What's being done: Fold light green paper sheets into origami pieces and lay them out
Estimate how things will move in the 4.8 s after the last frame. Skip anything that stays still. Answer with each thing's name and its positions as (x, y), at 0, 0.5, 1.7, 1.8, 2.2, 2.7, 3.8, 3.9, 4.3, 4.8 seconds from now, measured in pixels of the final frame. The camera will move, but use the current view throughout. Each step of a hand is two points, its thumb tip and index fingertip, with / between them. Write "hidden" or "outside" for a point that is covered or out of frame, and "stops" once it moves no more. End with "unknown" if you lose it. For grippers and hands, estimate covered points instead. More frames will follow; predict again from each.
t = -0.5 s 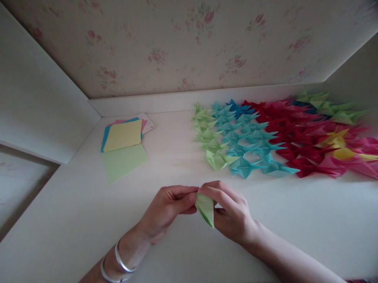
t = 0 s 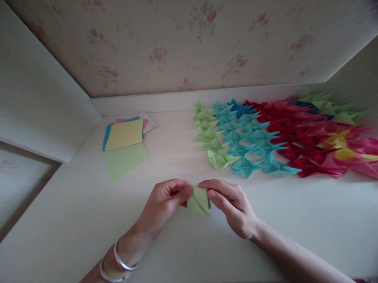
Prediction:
light green origami piece: (198, 201) (193, 202) (196, 209) (197, 205) (196, 197) (201, 197) (198, 194) (197, 195) (202, 190) (202, 203)
left hand: (196, 188)/(197, 191) (192, 183)/(193, 192) (194, 185)/(187, 205) (194, 185)/(194, 192) (193, 187)/(193, 188) (195, 208)/(200, 191) (193, 190)/(196, 187) (191, 185)/(193, 182) (197, 197)/(196, 211) (195, 197)/(199, 193)
right hand: (208, 192)/(198, 192) (200, 194)/(193, 192) (193, 193)/(201, 208) (197, 188)/(204, 205) (203, 192)/(194, 184) (211, 203)/(202, 192) (205, 189)/(201, 187) (203, 194)/(197, 191) (209, 191)/(209, 202) (211, 196)/(202, 193)

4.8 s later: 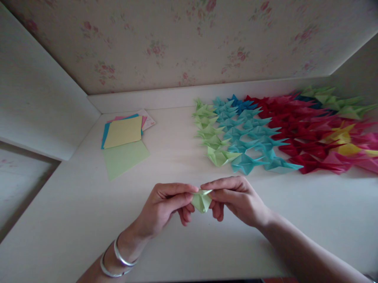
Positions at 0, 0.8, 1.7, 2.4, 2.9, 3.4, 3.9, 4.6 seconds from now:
light green origami piece: (201, 200) (202, 185) (195, 191) (193, 190) (198, 186) (205, 189) (202, 190) (196, 178)
left hand: (194, 195)/(198, 190) (198, 189)/(202, 186) (192, 185)/(195, 194) (188, 182)/(191, 191) (189, 185)/(193, 189) (196, 192)/(201, 194) (196, 194)/(201, 192) (187, 184)/(189, 176)
right hand: (210, 193)/(201, 190) (206, 188)/(203, 191) (195, 194)/(195, 199) (196, 191)/(191, 201) (197, 192)/(191, 187) (197, 193)/(203, 203) (200, 189)/(199, 198) (209, 180)/(204, 178)

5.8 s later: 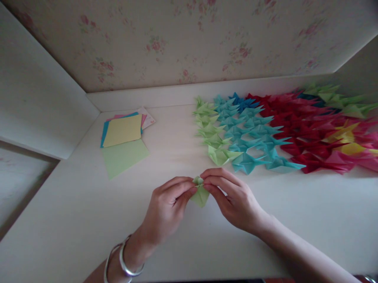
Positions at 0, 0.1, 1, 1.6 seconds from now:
light green origami piece: (200, 193) (199, 190) (195, 175) (211, 177)
left hand: (194, 188)/(202, 187) (192, 186)/(199, 186) (175, 171)/(179, 172) (183, 174)/(187, 176)
right hand: (208, 184)/(201, 187) (211, 181)/(206, 185) (219, 173)/(216, 166) (239, 177)/(236, 183)

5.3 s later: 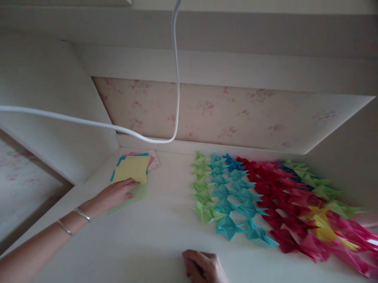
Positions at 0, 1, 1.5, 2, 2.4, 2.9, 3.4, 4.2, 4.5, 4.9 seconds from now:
light green paper sheet: (131, 197) (133, 194) (131, 187) (130, 175) (129, 166) (133, 169) (129, 171) (168, 233) (166, 229) (176, 225)
yellow paper sheet: (132, 170) (132, 170) (132, 170) (130, 171) (128, 172) (132, 176) (129, 180) stops
left hand: (132, 194)/(140, 186) (119, 206)/(132, 197) (115, 200)/(133, 188) unknown
right hand: (185, 258)/(179, 263) (187, 256)/(181, 261) (187, 253)/(180, 255) (187, 252)/(181, 258) (187, 252)/(182, 258) (186, 253)/(180, 258) (190, 246)/(185, 237) (194, 233)/(187, 218) (196, 233)/(190, 214) (199, 237)/(192, 221)

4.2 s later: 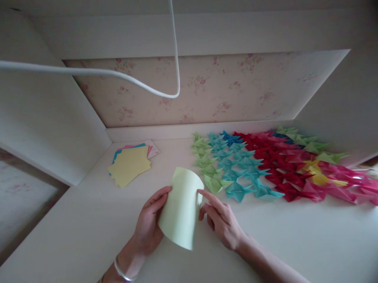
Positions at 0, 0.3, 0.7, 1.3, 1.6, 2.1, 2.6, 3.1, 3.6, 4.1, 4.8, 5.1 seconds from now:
light green paper sheet: (181, 208) (178, 205) (187, 199) (196, 201) (196, 208) (200, 201) (197, 197) (195, 211) (195, 216) (196, 214) stops
left hand: (169, 194)/(167, 188) (164, 192)/(166, 182) (165, 195)/(168, 181) (180, 205)/(176, 189) (184, 212)/(182, 198) (180, 207)/(183, 206) (190, 223)/(192, 215) (188, 212)/(186, 195) (192, 213)/(197, 199) (188, 214)/(193, 195) (185, 211)/(189, 193) (185, 209)/(188, 191)
right hand: (207, 202)/(197, 191) (208, 201)/(199, 187) (212, 203)/(203, 191) (214, 202)/(206, 196) (215, 205)/(207, 199) (214, 204)/(211, 203) (215, 194)/(214, 197) (206, 199)/(208, 187) (207, 200)/(206, 187) (207, 199)/(205, 189) (209, 192)/(207, 188) (207, 193)/(204, 189)

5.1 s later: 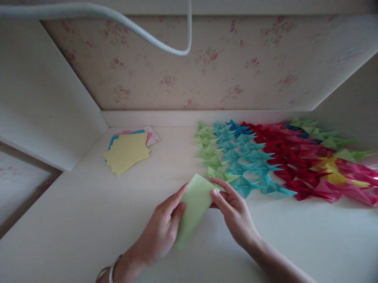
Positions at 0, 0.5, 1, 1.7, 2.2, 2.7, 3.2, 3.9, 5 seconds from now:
light green paper sheet: (196, 208) (197, 207) (196, 204) (197, 212) (195, 213) (194, 212) (194, 209) (189, 203) (194, 201)
left hand: (186, 204)/(190, 184) (186, 206)/(191, 185) (184, 204)/(189, 184) (184, 207)/(190, 187) (181, 207)/(186, 187) (180, 206)/(184, 186) (179, 205)/(182, 185) (177, 200)/(177, 181) (183, 207)/(181, 189)
right hand: (212, 188)/(207, 183) (218, 186)/(210, 199) (210, 191)/(207, 205) (216, 186)/(212, 205) (204, 195)/(202, 216) (196, 206)/(189, 228) (188, 221)/(184, 244) (183, 243)/(181, 252) (208, 207)/(209, 213)

